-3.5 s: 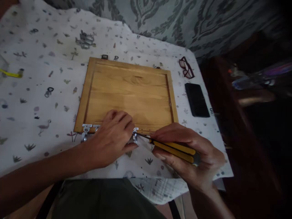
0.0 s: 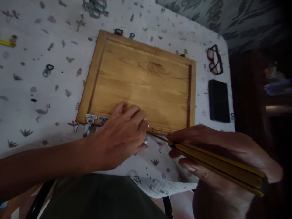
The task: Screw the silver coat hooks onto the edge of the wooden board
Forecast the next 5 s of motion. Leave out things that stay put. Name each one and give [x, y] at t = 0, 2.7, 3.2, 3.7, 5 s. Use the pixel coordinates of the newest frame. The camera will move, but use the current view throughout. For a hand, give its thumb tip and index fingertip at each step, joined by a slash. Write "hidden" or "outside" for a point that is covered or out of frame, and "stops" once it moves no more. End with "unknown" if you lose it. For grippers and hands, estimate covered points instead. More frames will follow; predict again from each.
yellow and black screwdriver: [208, 161] hidden [221, 156] hidden [205, 163]

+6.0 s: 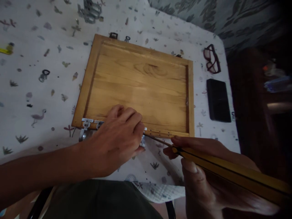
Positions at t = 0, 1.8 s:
yellow and black screwdriver: [214, 167] [206, 167]
right hand: [177, 154]/[172, 140] [183, 165]/[181, 148]

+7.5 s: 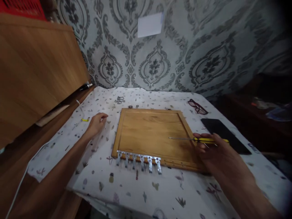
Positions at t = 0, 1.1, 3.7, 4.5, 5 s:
yellow and black screwdriver: [200, 140] [190, 140] [189, 188] stops
left hand: [109, 118]/[108, 115] [117, 102]/[115, 99] [166, 185]/[156, 162] [167, 184]/[159, 163] [168, 184]/[164, 163]
right hand: [212, 133]/[200, 133] [199, 132]/[190, 133] [171, 171]/[172, 178] [170, 171]/[171, 177] unknown

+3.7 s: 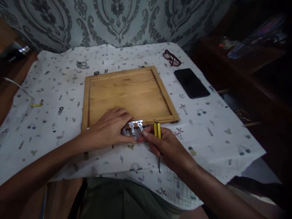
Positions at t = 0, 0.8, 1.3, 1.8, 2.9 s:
yellow and black screwdriver: [158, 139] [157, 139] [157, 138] [157, 138] [176, 132]
left hand: [139, 143]/[130, 125] [140, 141]/[134, 125] [141, 141]/[138, 124] [142, 144]/[139, 123] [142, 135]/[138, 124]

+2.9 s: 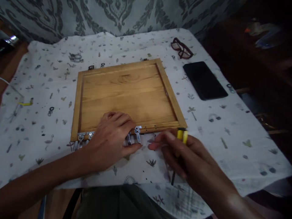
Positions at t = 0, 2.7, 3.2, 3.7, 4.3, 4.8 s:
yellow and black screwdriver: [180, 148] [194, 156] [195, 155] [191, 154] [191, 155] [191, 152]
right hand: [163, 131]/[153, 144] [175, 150]/[169, 149] [177, 142]/[170, 150] [174, 147]/[167, 149] [178, 170]/[173, 155] unknown

